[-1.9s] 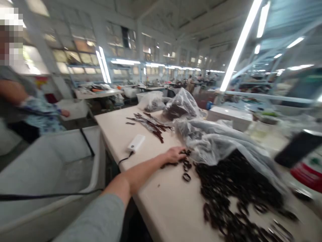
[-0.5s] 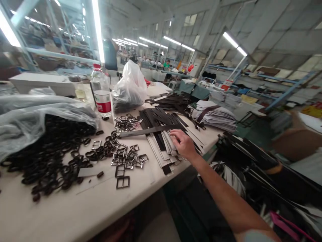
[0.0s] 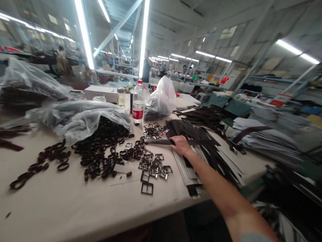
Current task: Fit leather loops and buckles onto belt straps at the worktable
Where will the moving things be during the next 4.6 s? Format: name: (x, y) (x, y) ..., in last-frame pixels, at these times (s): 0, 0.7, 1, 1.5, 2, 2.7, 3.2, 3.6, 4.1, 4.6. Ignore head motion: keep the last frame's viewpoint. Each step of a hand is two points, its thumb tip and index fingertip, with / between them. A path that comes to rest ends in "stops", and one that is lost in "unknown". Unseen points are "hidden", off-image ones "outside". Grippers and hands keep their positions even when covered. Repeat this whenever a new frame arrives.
black leather belt strap: (179, 142) (166, 205) outside outside outside outside (170, 239) (173, 234) (169, 231) (172, 219)
right hand: (171, 146)/(170, 141) (171, 213)/(170, 198) outside outside outside outside (165, 239)/(165, 241) (168, 233)/(168, 236) (166, 230)/(165, 232) (168, 221)/(167, 222)

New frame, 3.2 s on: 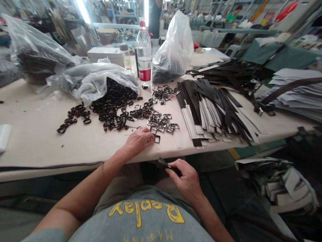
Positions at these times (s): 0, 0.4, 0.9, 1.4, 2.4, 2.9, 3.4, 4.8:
black leather belt strap: (172, 168) (175, 166) (172, 164) (175, 157) (157, 153) (163, 161) (161, 172) (177, 172)
dark leather loop: hidden hidden hidden hidden (151, 147) (155, 155) hidden hidden
left hand: (152, 141)/(152, 140) (137, 122)/(137, 122) (141, 116)/(142, 113) (133, 106)/(132, 106) (151, 150)/(151, 146) (151, 151)/(152, 147) (154, 172)/(155, 177) (155, 141)/(158, 135)
right hand: (168, 167)/(168, 169) (171, 165)/(171, 167) (169, 163)/(168, 164) (172, 158)/(171, 159) (153, 154)/(154, 160) (159, 160)/(158, 162) (155, 177)/(152, 165) (170, 156)/(167, 161)

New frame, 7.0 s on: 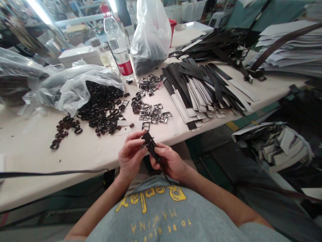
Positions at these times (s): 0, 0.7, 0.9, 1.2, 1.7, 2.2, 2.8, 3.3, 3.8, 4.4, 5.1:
black leather belt strap: (155, 153) (159, 154) (159, 153) (158, 152) (154, 156) (152, 156) (155, 160) (164, 162) (155, 121) (159, 119) (160, 109)
square metal buckle: (149, 142) (154, 149) (153, 148) (155, 147) (151, 148) (149, 151) (151, 153) (148, 160) (154, 150) (158, 147) (168, 134)
dark leather loop: hidden hidden hidden hidden hidden hidden hidden hidden (153, 130) (159, 124) (159, 107)
left hand: (145, 148)/(142, 142) (151, 152)/(151, 143) (151, 152)/(149, 148) (152, 156)/(153, 150) (148, 150)/(147, 148) (147, 147)/(149, 140) (146, 160)/(151, 145) (144, 162)/(148, 153) (154, 155)/(157, 158) (161, 151)/(162, 154) (136, 128)/(136, 128)
right hand: (154, 148)/(148, 149) (156, 155)/(152, 158) (153, 157)/(152, 159) (151, 155)/(151, 158) (154, 160)/(154, 164) (152, 159)/(152, 163) (154, 159)/(154, 162) (169, 165)/(176, 170) (163, 138)/(164, 141) (160, 146)/(151, 146) (163, 130)/(161, 134)

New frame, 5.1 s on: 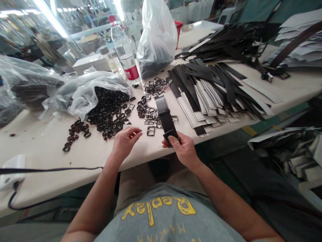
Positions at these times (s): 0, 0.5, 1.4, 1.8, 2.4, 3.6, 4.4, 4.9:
black leather belt strap: (165, 114) (166, 112) (153, 121) (147, 121) (138, 115) (134, 115) (135, 130) (141, 129)
square metal buckle: (173, 141) (175, 139) (163, 149) (157, 147) (146, 137) (141, 138) (147, 155) (150, 157)
dark leather loop: (164, 112) (165, 111) (153, 121) (147, 121) (138, 114) (134, 114) (135, 130) (141, 128)
dark leather loop: hidden hidden (117, 130) (111, 127) (125, 130) (123, 128) (138, 152) (146, 154)
dark leather loop: hidden hidden hidden hidden hidden (125, 135) (127, 139) (129, 143)
left hand: (141, 133)/(141, 133) (118, 133)/(120, 134) (118, 132)/(119, 130) (110, 126)/(112, 124) (124, 130)/(124, 127) (121, 127)/(123, 127) (138, 148)/(138, 147) (146, 157)/(147, 153)
right hand: (168, 136)/(166, 140) (170, 133)/(170, 138) (159, 146)/(161, 152) (153, 144)/(156, 149) (141, 136)/(144, 140) (136, 137)/(138, 138) (143, 155)/(146, 157) (146, 163)/(144, 160)

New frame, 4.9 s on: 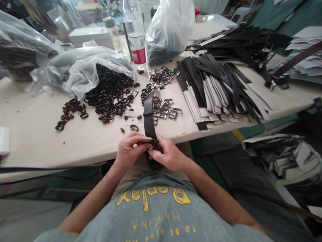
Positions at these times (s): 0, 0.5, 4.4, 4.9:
black leather belt strap: (148, 116) (150, 115) (281, 63) hidden
right hand: (149, 149)/(147, 147) (152, 142)/(150, 144) (280, 82)/(270, 89) (257, 94)/(262, 92)

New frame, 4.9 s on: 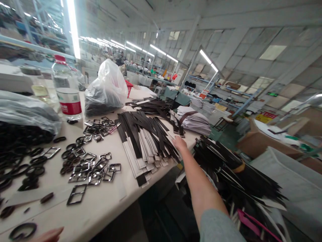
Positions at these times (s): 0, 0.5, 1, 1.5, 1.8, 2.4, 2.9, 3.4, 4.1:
black leather belt strap: hidden (170, 129) outside outside outside outside outside outside (99, 230)
right hand: (172, 139)/(174, 137) (174, 133)/(173, 132) outside (129, 233)/(124, 231) outside outside outside outside (92, 234)/(91, 234)

